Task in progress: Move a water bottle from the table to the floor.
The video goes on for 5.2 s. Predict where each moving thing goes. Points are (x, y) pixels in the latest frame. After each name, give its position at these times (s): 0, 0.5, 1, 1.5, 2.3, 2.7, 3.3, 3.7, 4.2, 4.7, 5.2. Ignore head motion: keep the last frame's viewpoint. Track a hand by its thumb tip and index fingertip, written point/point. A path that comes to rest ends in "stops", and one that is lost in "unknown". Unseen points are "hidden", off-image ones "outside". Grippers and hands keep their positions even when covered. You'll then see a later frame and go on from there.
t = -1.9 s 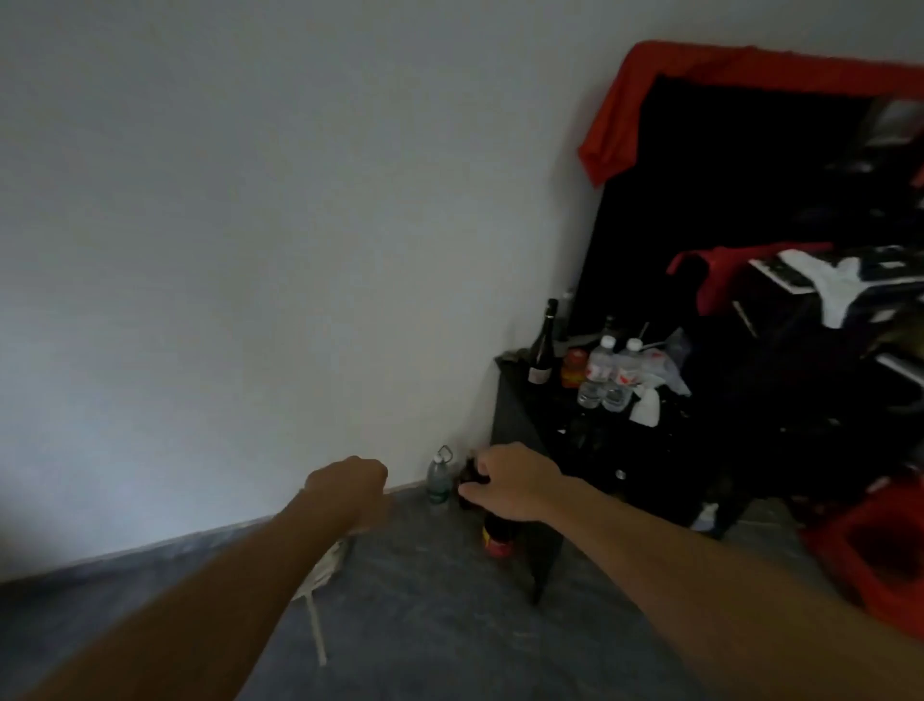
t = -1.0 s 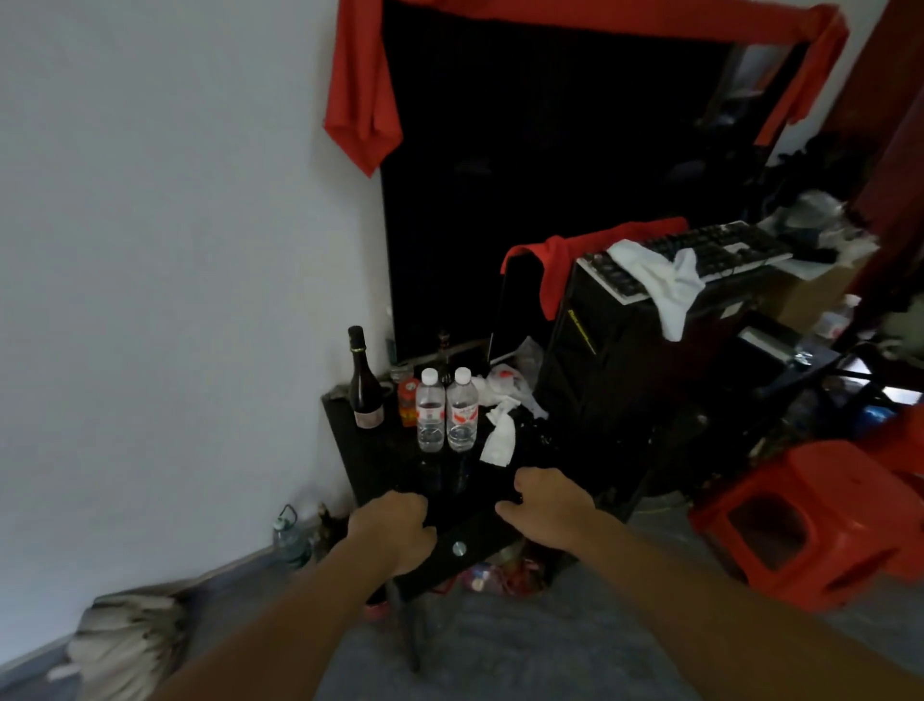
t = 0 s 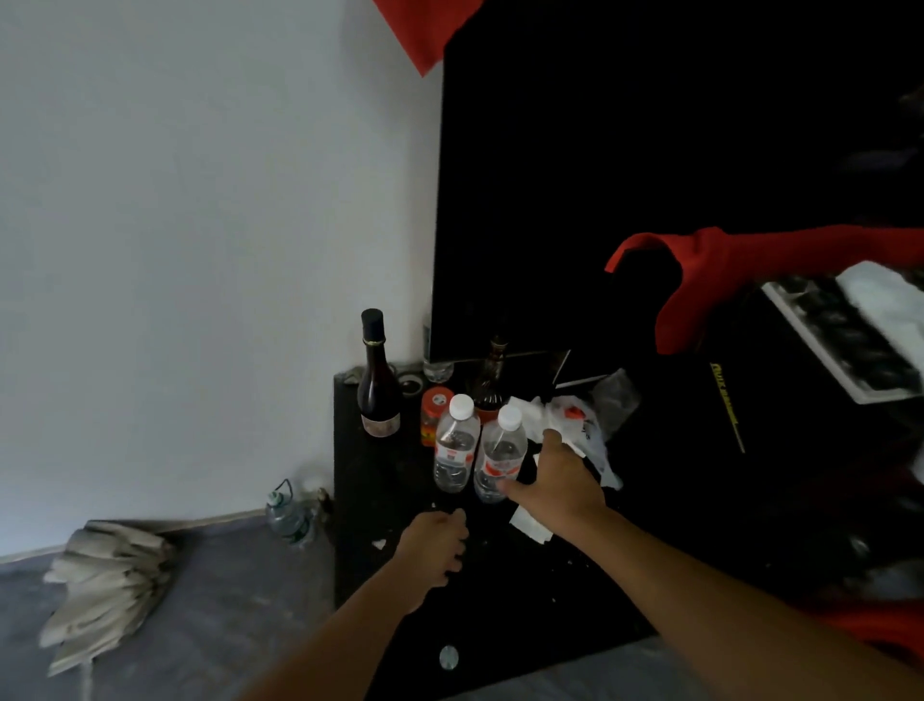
clear water bottle with white cap and red-white label: (500, 455) (500, 453) (501, 451) (499, 453) (279, 549) outside hidden hidden hidden hidden hidden
left hand: (461, 515)/(474, 539) (443, 493)/(478, 511) (449, 478)/(483, 500) (443, 481)/(486, 503) (216, 603)/(311, 593) outside unknown
right hand: (494, 477)/(535, 445) (487, 465)/(516, 408) (494, 461)/(505, 422) (490, 468)/(497, 421) (242, 614)/(252, 513) unknown

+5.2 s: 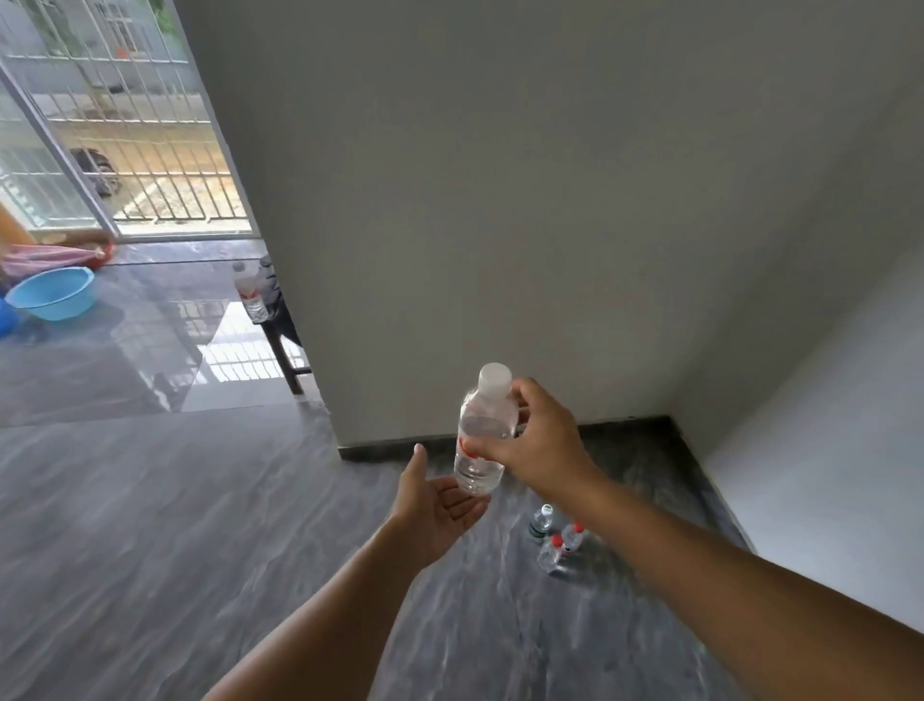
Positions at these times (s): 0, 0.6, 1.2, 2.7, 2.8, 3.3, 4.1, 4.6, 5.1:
clear water bottle with white cap and red-white label: (485, 431) (484, 395) (498, 470) (515, 527) (517, 528) (517, 528) (517, 528) (517, 528) hidden
left hand: (426, 446)/(479, 484) (445, 389)/(471, 427) (467, 458)/(486, 487) (492, 509)/(494, 513) (492, 495)/(492, 506) (503, 436)/(495, 437) (593, 405)/(581, 394) outside/(811, 694) unknown
right hand: (460, 441)/(493, 394) (463, 383)/(488, 368) (482, 466)/(502, 452) (508, 522)/(527, 513) (512, 513)/(527, 513) (533, 451)/(548, 464) (640, 442)/(671, 478) outside unknown

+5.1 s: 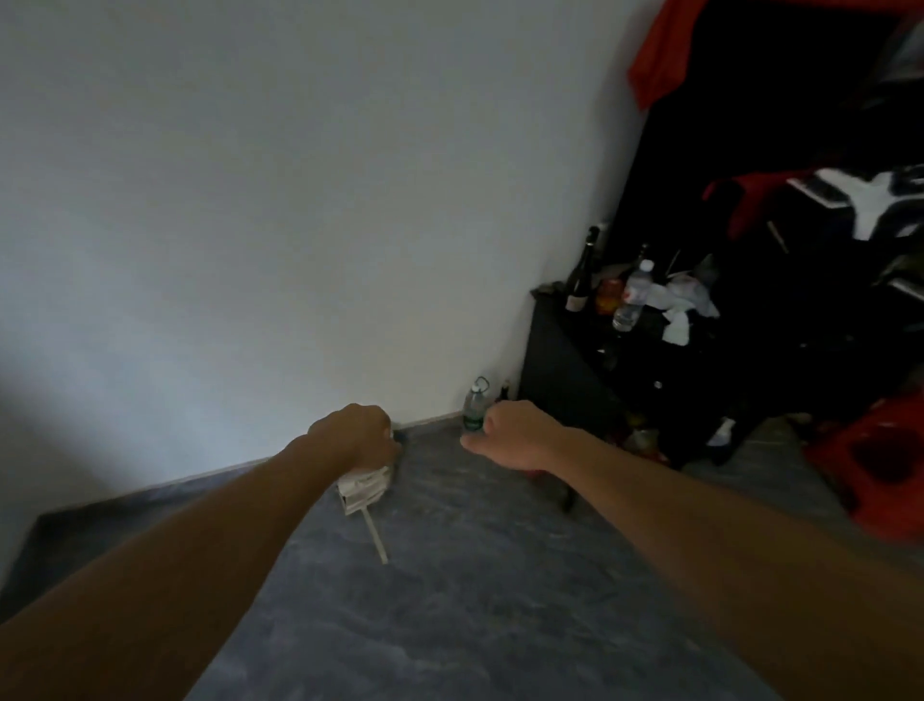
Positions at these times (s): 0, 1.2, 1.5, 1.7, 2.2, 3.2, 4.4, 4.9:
clear water bottle with white cap and red-white label: (634, 296) (634, 296) (634, 296) (634, 296) (633, 293) (639, 264) (568, 306) (477, 406)
left hand: (398, 441)/(384, 445) (658, 325)/(639, 328) (648, 313)/(630, 322) (643, 309)/(632, 319) (621, 299)/(624, 317) (615, 286)/(626, 302) (548, 335)/(562, 336) (465, 457)/(487, 436)
right hand: (460, 435)/(499, 441) (712, 309)/(728, 313) (683, 294)/(686, 294) (663, 288)/(670, 288) (640, 288)/(643, 268) (645, 254)/(644, 243) (590, 296)/(572, 279) (509, 404)/(476, 374)

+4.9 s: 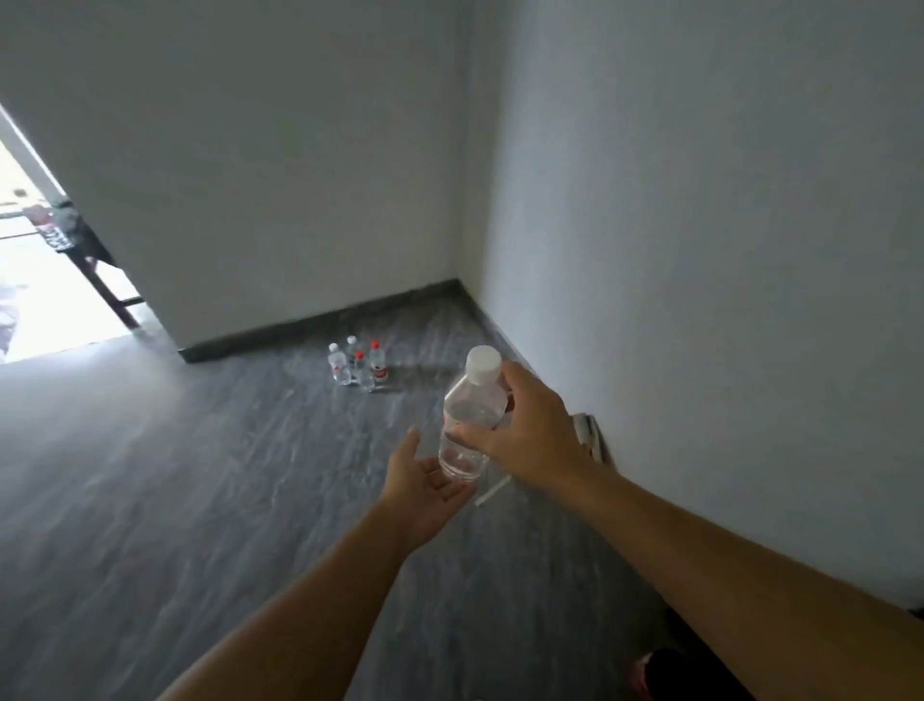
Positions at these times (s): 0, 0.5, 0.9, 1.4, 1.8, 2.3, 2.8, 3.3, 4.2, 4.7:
clear water bottle with white cap and red-white label: (471, 415) (333, 313) (241, 262) (179, 213) (181, 186) (192, 181) (237, 251) (291, 334) (310, 350) (305, 344)
left hand: (424, 429)/(468, 459) (301, 343)/(348, 365) (220, 293)/(266, 312) (167, 246)/(207, 262) (172, 216)/(207, 229) (198, 213)/(219, 225) (237, 268)/(255, 283) (284, 339)/(297, 352) (299, 354)/(311, 366) (298, 345)/(308, 357)
right hand: (447, 424)/(479, 379) (310, 320)/(334, 285) (218, 264)/(243, 242) (159, 213)/(182, 196) (164, 186)/(184, 170) (179, 183)/(195, 172) (227, 254)/(243, 242) (283, 337)/(296, 328) (304, 352)/(318, 344) (296, 343)/(317, 333)

